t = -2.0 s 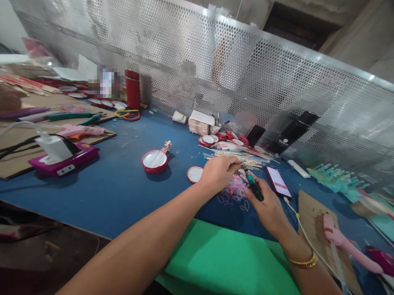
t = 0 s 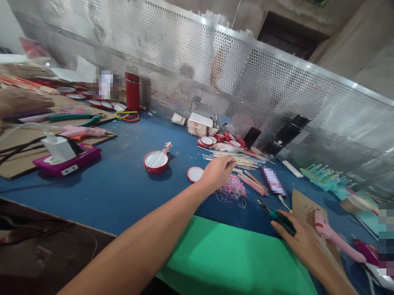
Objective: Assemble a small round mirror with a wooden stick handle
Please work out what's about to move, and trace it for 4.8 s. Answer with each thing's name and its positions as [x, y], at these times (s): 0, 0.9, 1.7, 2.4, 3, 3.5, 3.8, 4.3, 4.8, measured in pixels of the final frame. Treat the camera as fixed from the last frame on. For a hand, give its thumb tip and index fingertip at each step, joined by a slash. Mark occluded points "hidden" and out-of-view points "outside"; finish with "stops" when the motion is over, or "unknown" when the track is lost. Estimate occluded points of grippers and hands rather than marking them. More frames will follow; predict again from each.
thin wooden stick: [236, 162] [237, 168] [242, 173] [217, 153] [224, 154] [245, 174] [244, 174] [240, 167] [240, 165]
left hand: [235, 164]/[237, 167] [232, 172]/[233, 176] [236, 179]/[236, 181] [214, 156]/[217, 153] [222, 157]/[223, 157] [246, 181]/[250, 171] [245, 180]/[246, 173] [241, 172]/[241, 164] [241, 170]/[239, 163]
right hand: [276, 223]/[279, 212] [242, 178]/[241, 170] [245, 181]/[242, 185] [246, 177]/[242, 175] [256, 171]/[252, 169] [248, 174]/[247, 167] [253, 172]/[249, 168] [294, 204]/[292, 201] [336, 232]/[335, 230]

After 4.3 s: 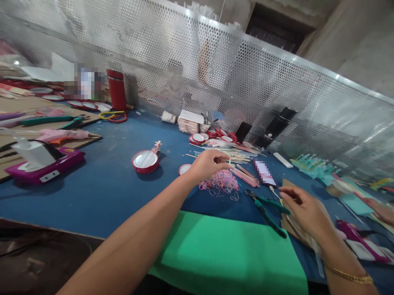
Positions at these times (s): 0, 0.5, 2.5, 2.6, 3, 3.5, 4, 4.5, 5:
pink hot glue gun: [312, 215] [312, 215] hidden hidden [281, 187] [267, 192] stops
left hand: [231, 167]/[231, 159] [231, 165]/[230, 158] [227, 162]/[227, 156] [227, 164]/[228, 158] [228, 168]/[231, 163] [229, 173]/[233, 168] stops
right hand: [282, 194]/[281, 191] [321, 216]/[320, 215] unknown

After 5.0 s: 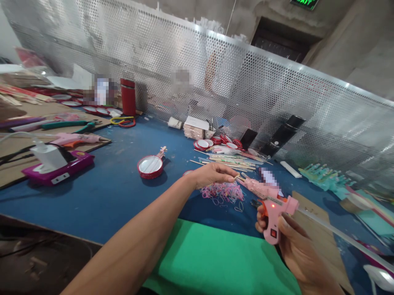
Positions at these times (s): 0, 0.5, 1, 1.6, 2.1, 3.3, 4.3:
thin wooden stick: [237, 177] [237, 176] [236, 176] [237, 173] [223, 159] [218, 146] [226, 175]
pink hot glue gun: [275, 206] [275, 205] [274, 205] [329, 222] [321, 231] [330, 234] [330, 234]
round red-rimmed mirror with handle: [188, 176] [188, 176] [188, 176] [188, 176] [188, 176] [229, 194] [245, 216]
left hand: [235, 183]/[238, 177] [234, 182]/[238, 176] [235, 182]/[238, 176] [235, 178]/[238, 173] [223, 163]/[226, 158] [217, 150]/[218, 146] [223, 180]/[227, 176]
right hand: [279, 217]/[266, 209] [277, 217]/[265, 209] [278, 218]/[266, 209] [325, 235]/[318, 218] [331, 240]/[332, 228] [225, 202]/[226, 176] [245, 230]/[244, 196]

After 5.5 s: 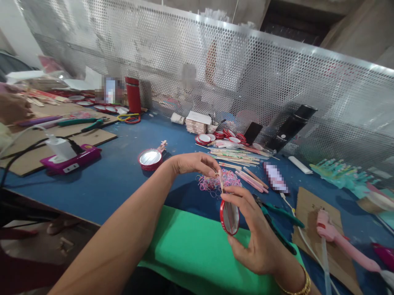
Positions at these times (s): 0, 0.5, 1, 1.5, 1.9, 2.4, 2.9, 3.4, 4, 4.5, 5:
thin wooden stick: [219, 172] [218, 173] [218, 174] [221, 172] [230, 164] [229, 166] [228, 169] [249, 164] [247, 158] [235, 165] [233, 164]
round red-rimmed mirror with handle: [230, 216] [228, 216] [228, 217] [229, 215] [228, 198] [226, 197] [226, 197] [241, 188] [238, 183] [232, 197] [230, 197]
left hand: [215, 177]/[221, 175] [215, 178]/[222, 175] [215, 178]/[222, 175] [214, 173]/[225, 169] [223, 150]/[224, 160] [231, 162]/[228, 164] [232, 165]/[227, 166] [236, 178]/[235, 179] [232, 182]/[231, 181] [232, 155]/[235, 161] [231, 153]/[232, 160]
right hand: [237, 235]/[224, 198] [237, 235]/[223, 199] [236, 236]/[223, 200] [235, 233]/[225, 198] [231, 210]/[225, 184] [228, 207]/[222, 183] [228, 207]/[221, 184] [238, 196]/[248, 171] [249, 189]/[248, 181] [241, 194]/[244, 206] [239, 196]/[245, 208]

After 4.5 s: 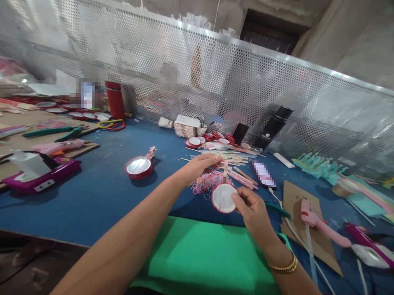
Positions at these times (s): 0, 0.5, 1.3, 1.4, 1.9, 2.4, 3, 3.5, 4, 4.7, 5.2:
round red-rimmed mirror with handle: [225, 198] [223, 198] [219, 200] [219, 200] [175, 182] [129, 162] [121, 163] [122, 166] [116, 165] [123, 163] [129, 162]
left hand: [222, 158]/[225, 163] [221, 156]/[223, 163] [224, 165]/[221, 170] [222, 159]/[222, 163] [231, 169]/[229, 152] [235, 187]/[237, 172] [232, 179]/[235, 174] [233, 176]/[235, 172] [234, 178]/[237, 174] [231, 172]/[236, 169] [209, 148]/[203, 125]
right hand: [233, 195]/[237, 205] [231, 197]/[237, 207] [229, 198]/[229, 204] [229, 198]/[230, 204] [215, 182]/[219, 184] [155, 160]/[159, 158] [148, 163]/[153, 163] [146, 166]/[151, 168] [143, 170]/[148, 165] [119, 189]/[116, 174] [211, 146]/[213, 132]

